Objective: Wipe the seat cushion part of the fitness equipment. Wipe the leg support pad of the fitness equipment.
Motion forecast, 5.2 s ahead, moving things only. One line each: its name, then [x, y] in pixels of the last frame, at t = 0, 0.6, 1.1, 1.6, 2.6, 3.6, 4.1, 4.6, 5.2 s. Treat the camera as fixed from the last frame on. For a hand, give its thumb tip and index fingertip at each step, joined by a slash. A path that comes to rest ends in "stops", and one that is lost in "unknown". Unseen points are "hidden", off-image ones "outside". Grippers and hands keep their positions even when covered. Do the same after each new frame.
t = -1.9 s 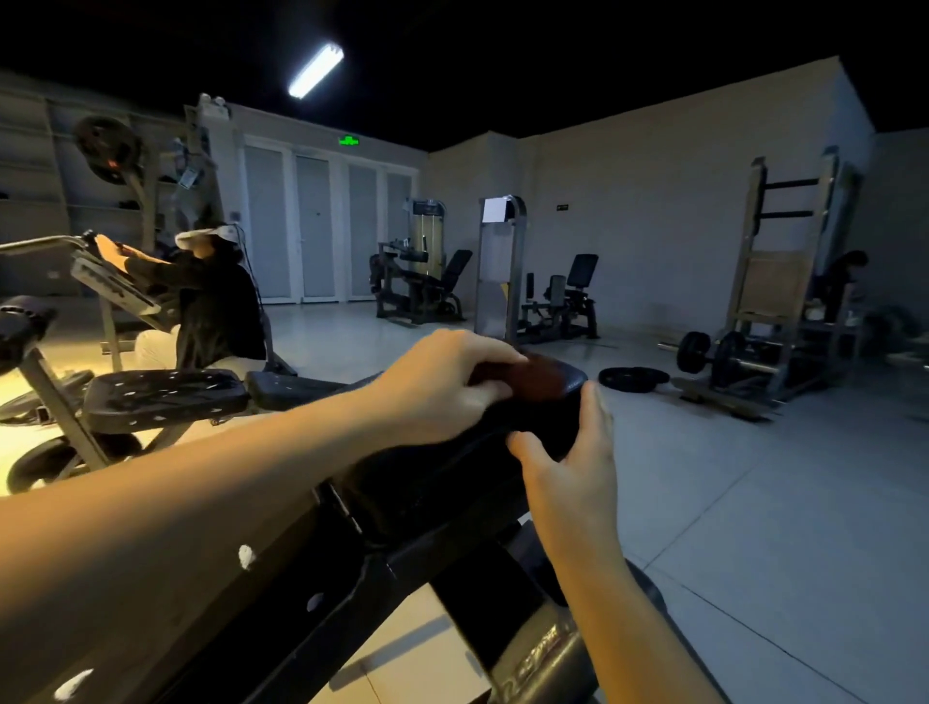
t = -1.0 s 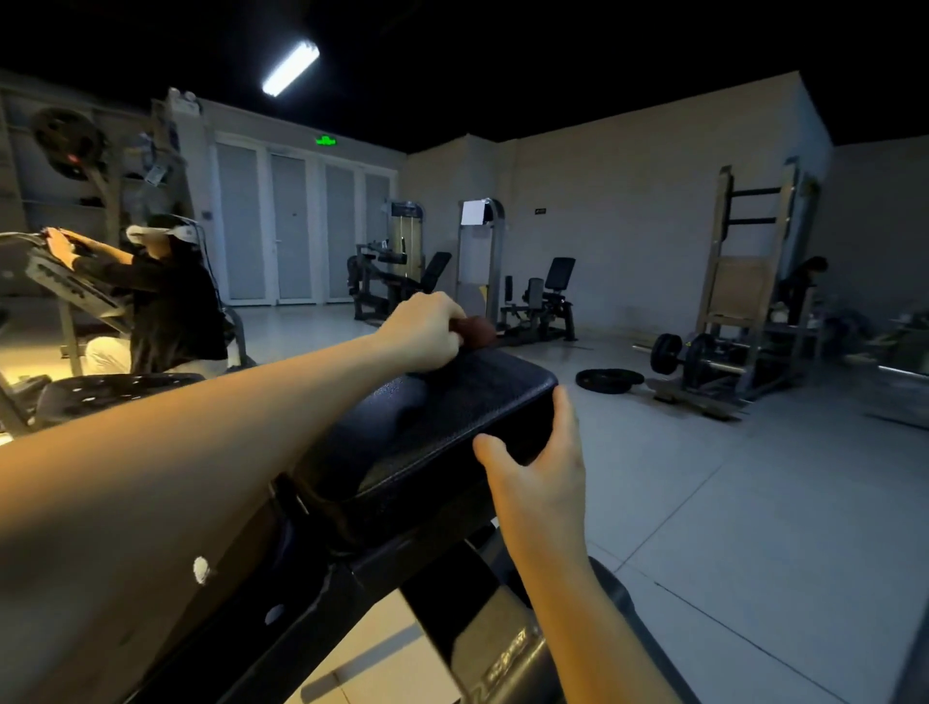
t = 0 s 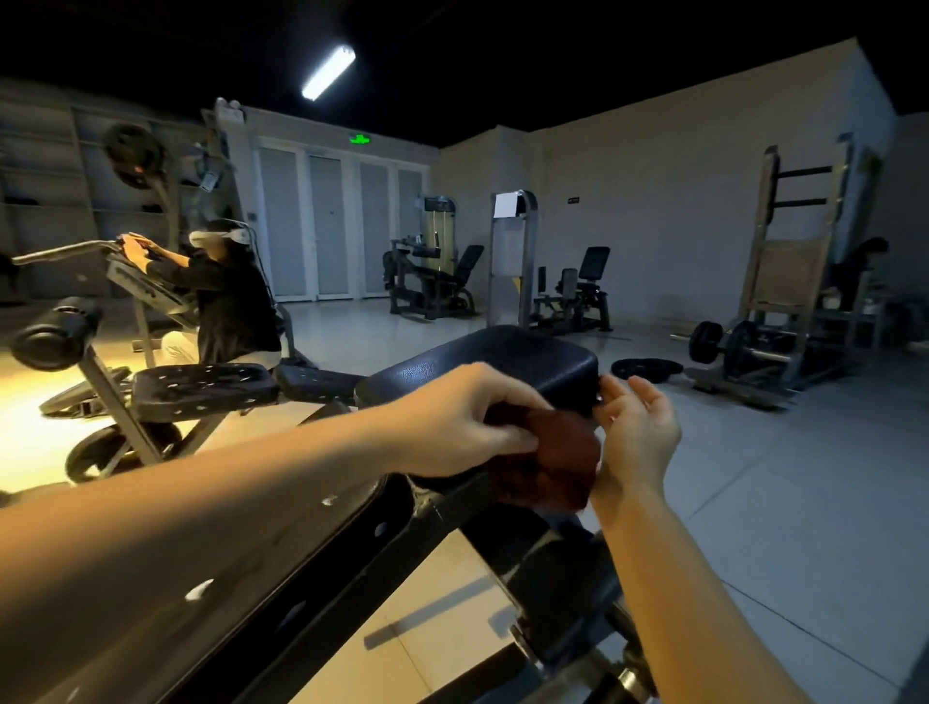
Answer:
dark red cloth: [552, 457] [448, 539] [344, 670] [378, 610] [279, 650] [295, 618] [377, 545] [350, 564] [243, 670]
left hand: [533, 431]/[556, 422] [434, 519]/[436, 499] outside/[343, 672] [211, 680]/[210, 621] [199, 671]/[223, 615] [193, 667]/[215, 621] [197, 662]/[212, 608] [181, 683]/[210, 617] [180, 680]/[210, 616]
right hand: [608, 406]/[624, 381] [480, 525]/[475, 482] [352, 630]/[342, 615] [387, 547]/[391, 557] [272, 651]/[283, 633] [284, 619]/[295, 610] [377, 537]/[384, 531] [350, 562]/[350, 566] [232, 679]/[243, 667]

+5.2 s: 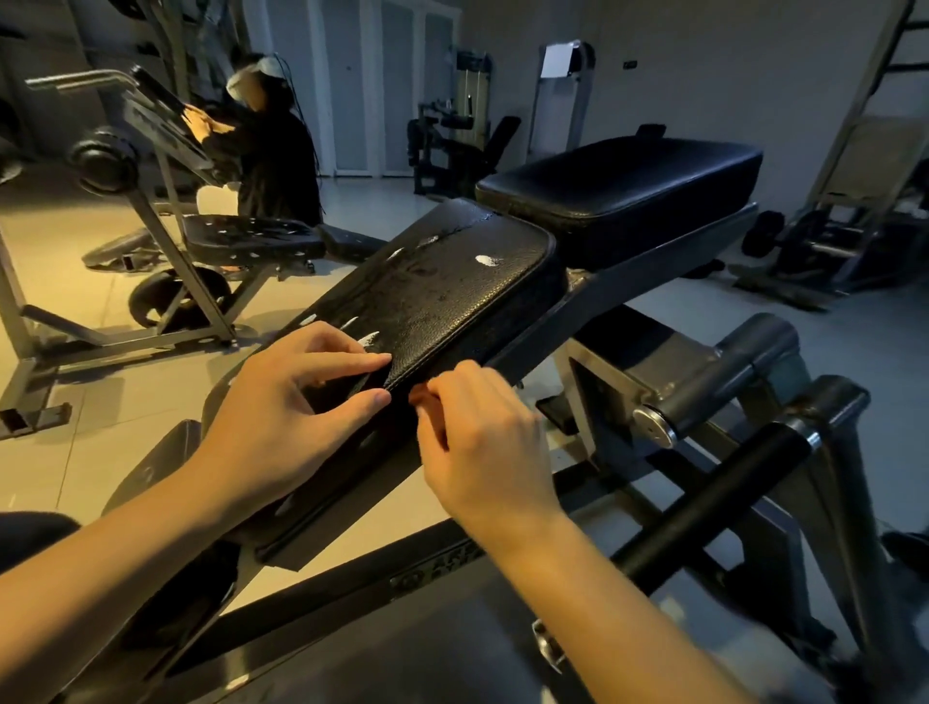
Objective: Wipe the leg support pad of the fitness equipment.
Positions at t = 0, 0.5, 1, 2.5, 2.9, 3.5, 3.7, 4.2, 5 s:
dark red cloth: [425, 399] [550, 319] [516, 329] [514, 334] [492, 346] [476, 395] [503, 376] [481, 389] [504, 342]
left hand: [384, 391]/[394, 351] [384, 399]/[393, 349] [388, 416]/[394, 357] [388, 422]/[391, 362] [386, 415]/[392, 360] [384, 408]/[393, 357] [379, 408]/[392, 358] [375, 405]/[393, 359] [369, 397]/[392, 355]
right hand: [417, 406]/[425, 398] [543, 305]/[551, 300] [509, 323]/[513, 323] [512, 325]/[519, 315] [494, 339]/[499, 329] [477, 361]/[477, 367] [513, 324]/[513, 333] [493, 335]/[492, 345] [513, 309]/[523, 302]

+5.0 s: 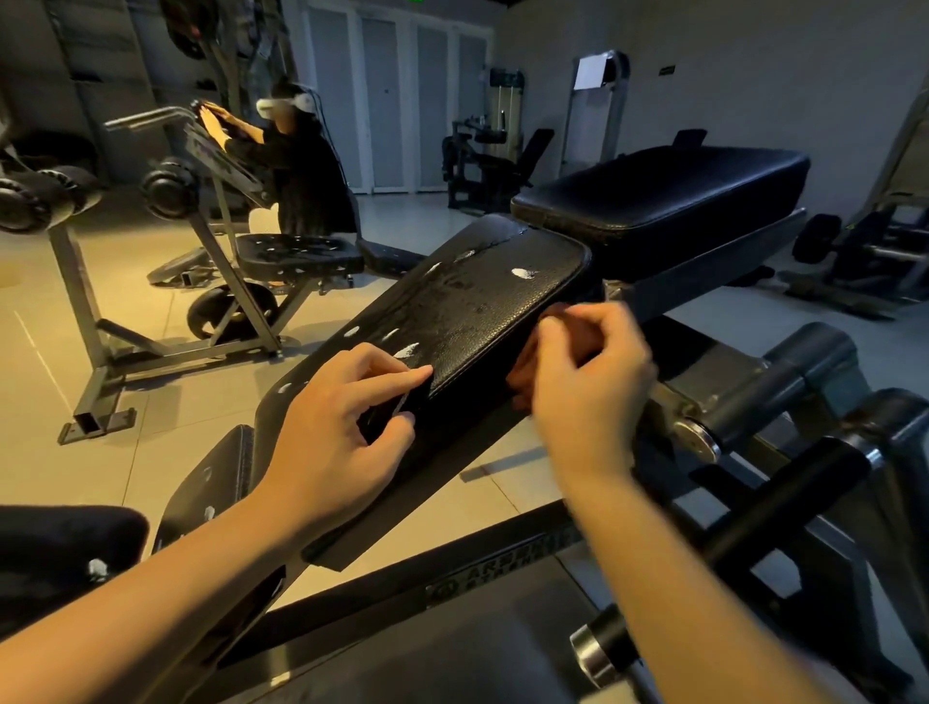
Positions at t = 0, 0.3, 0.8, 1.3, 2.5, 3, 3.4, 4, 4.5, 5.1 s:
dark red cloth: [540, 353] [498, 401] [434, 455] [466, 440] [418, 476] [393, 506] [316, 566] [327, 550] [368, 516] [321, 552]
left hand: [409, 404]/[431, 365] [388, 393]/[417, 371] [365, 429]/[368, 398] [356, 441]/[366, 400] [364, 433]/[371, 401] [346, 449]/[358, 410] [326, 463]/[329, 428] [295, 500]/[305, 447] [288, 507]/[303, 455] [284, 510]/[299, 459]
right hand: [549, 320]/[559, 313] [508, 354]/[511, 350] [432, 411]/[437, 407] [475, 385]/[477, 386] [421, 420]/[423, 427] [396, 452]/[397, 457] [324, 505]/[327, 515] [339, 489]/[343, 491] [388, 461]/[394, 460] [334, 503]/[343, 500]

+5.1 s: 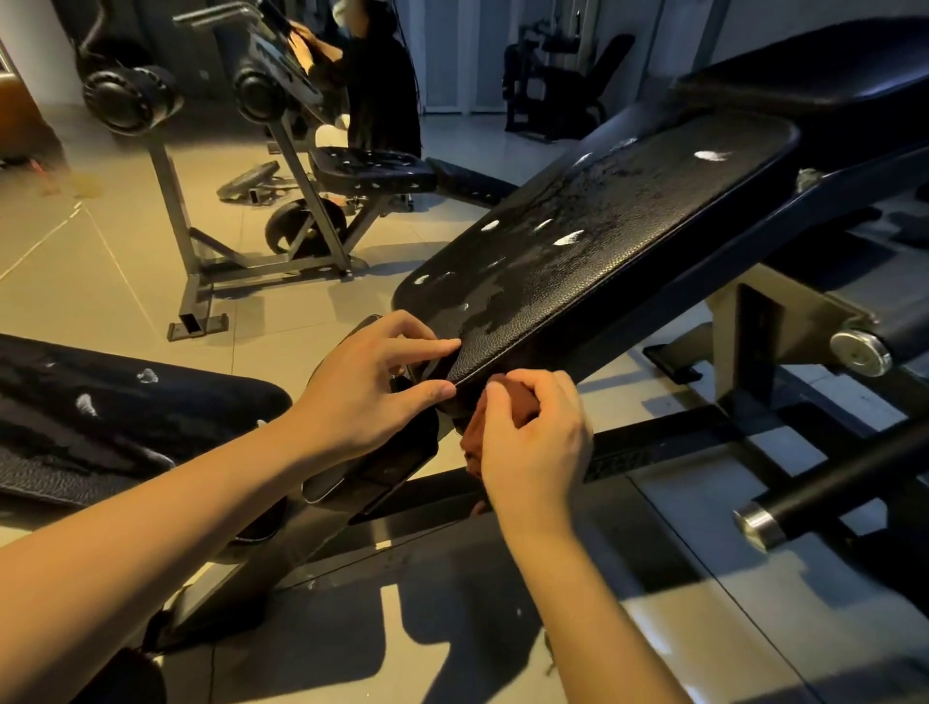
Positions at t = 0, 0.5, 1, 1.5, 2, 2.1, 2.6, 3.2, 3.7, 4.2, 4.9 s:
dark red cloth: [486, 421] [482, 422] [500, 412] [511, 400] [468, 433] [496, 410] [514, 394] [463, 436] [661, 288] [502, 387] [508, 370]
right hand: [498, 379]/[505, 378] [493, 384]/[505, 382] [513, 372]/[524, 370] [528, 359]/[532, 362] [469, 394]/[473, 399] [506, 371]/[509, 373] [526, 358]/[533, 361] [460, 402]/[470, 398] [650, 285]/[679, 265] [498, 374]/[518, 356] [495, 360]/[503, 351]

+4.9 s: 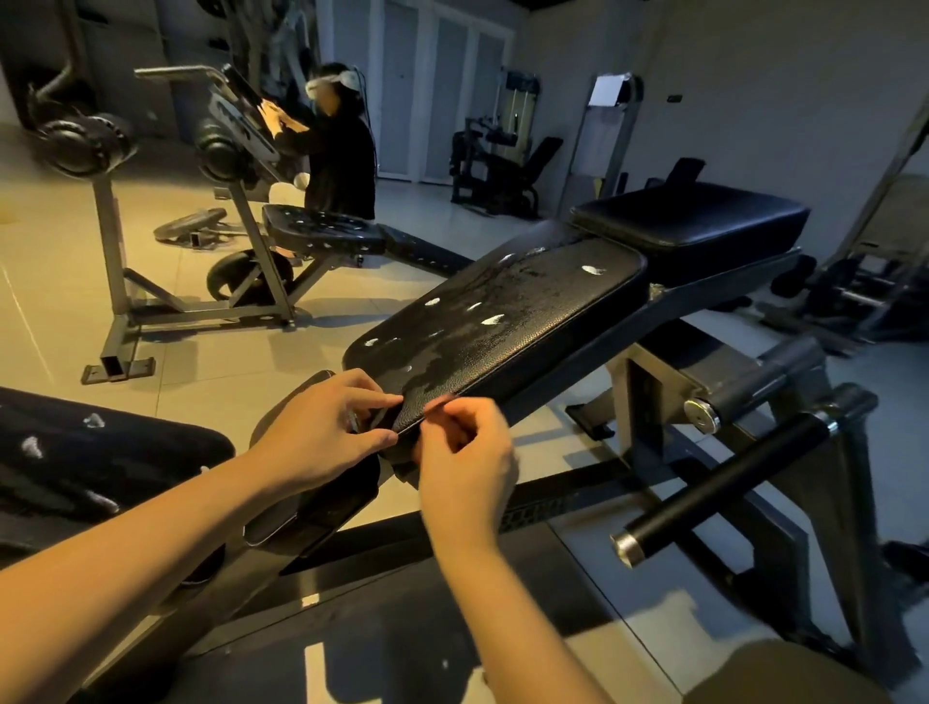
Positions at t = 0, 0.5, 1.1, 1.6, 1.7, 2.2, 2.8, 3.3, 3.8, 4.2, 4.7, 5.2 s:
dark red cloth: [441, 422] [411, 405] [356, 395] [345, 364] [352, 357] [401, 386] [410, 384] [399, 366] [390, 375] [371, 343] [361, 327] [376, 335]
left hand: [398, 430]/[405, 392] [411, 429]/[412, 386] [350, 365]/[361, 354] [344, 335]/[346, 327] [353, 339]/[354, 338] [411, 396]/[419, 377] [415, 392]/[424, 375] [406, 376]/[410, 363] [400, 391]/[405, 379] [385, 353]/[382, 346] [372, 333]/[365, 332] [387, 341]/[387, 334]
right hand: [432, 414]/[438, 407] [436, 371]/[436, 370] [377, 382]/[389, 377] [456, 341]/[468, 338] [480, 349]/[502, 320] [473, 342]/[525, 297] [476, 361]/[588, 289] [467, 374]/[587, 296] [461, 378]/[579, 308] [458, 391]/[571, 312] [465, 393]/[569, 315] [468, 395]/[569, 316]

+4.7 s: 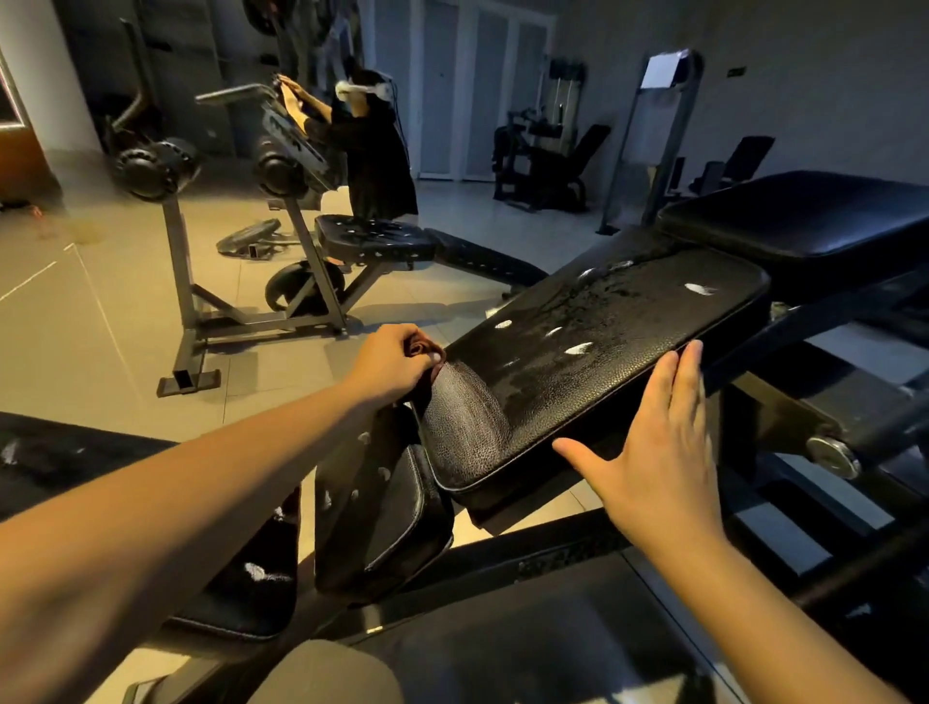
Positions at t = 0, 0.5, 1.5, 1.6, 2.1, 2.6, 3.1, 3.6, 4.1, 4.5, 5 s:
dark red cloth: [425, 351] [443, 362] [489, 410] [454, 360] [477, 375] [507, 407] [445, 345] [462, 335] [474, 334] [499, 368] [504, 366]
left hand: [437, 358]/[429, 356] [455, 368]/[455, 362] [497, 419]/[508, 406] [466, 364]/[464, 358] [489, 382]/[487, 373] [521, 417]/[520, 403] [453, 345]/[447, 346] [469, 337]/[462, 337] [482, 331]/[476, 330] [508, 367]/[503, 358] [516, 371]/[513, 363]
right hand: [551, 435]/[676, 345] [554, 436]/[674, 345] [554, 432]/[675, 342] [555, 433]/[674, 342] [554, 431]/[674, 343] [554, 428]/[677, 343] [554, 431]/[675, 345] [565, 432]/[673, 344] [552, 420]/[673, 346] [563, 413]/[664, 352] [558, 427]/[665, 354]

